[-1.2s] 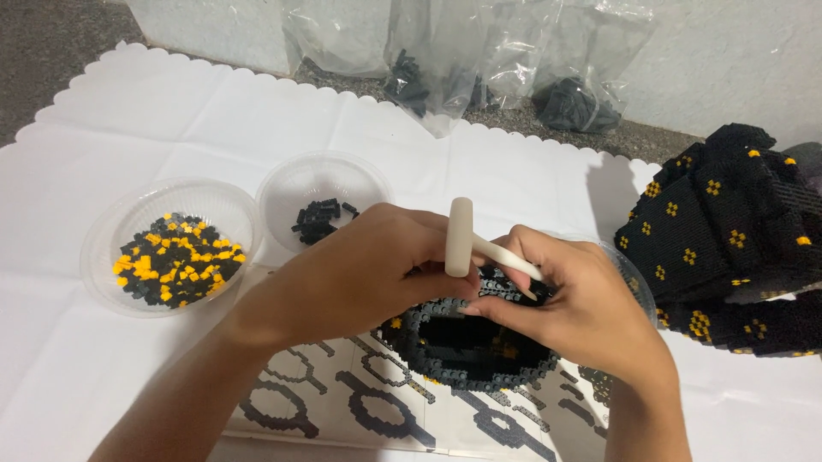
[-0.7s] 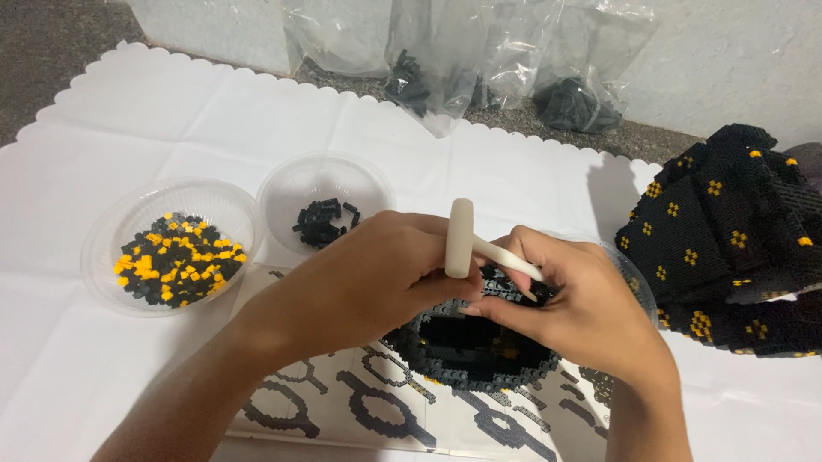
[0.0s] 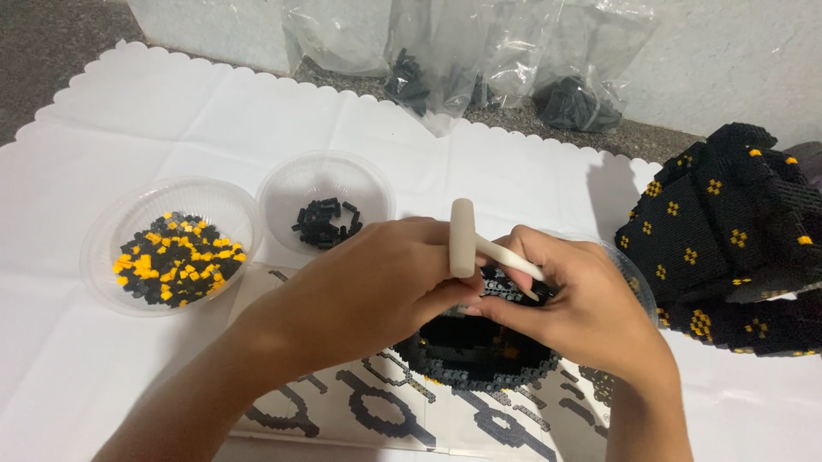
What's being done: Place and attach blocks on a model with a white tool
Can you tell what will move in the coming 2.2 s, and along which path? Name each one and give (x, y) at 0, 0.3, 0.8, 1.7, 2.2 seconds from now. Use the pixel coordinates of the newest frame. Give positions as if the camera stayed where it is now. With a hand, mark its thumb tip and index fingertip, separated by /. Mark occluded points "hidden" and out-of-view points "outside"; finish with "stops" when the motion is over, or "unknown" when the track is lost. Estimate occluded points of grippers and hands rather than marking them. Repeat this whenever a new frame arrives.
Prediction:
white plastic hammer tool: (480, 246) (481, 242) (564, 210) (543, 285) (540, 255)
hollow oval black block model: (475, 329) (475, 328) (475, 307) (470, 311) (470, 313)
left hand: (479, 290)/(476, 299) (475, 303)/(465, 311) (463, 293)/(459, 276) (459, 299)/(466, 237) (461, 298)/(468, 260)
right hand: (469, 306)/(536, 295) (479, 300)/(538, 291) (597, 254)/(570, 255) (578, 303)/(555, 261) (583, 294)/(560, 254)

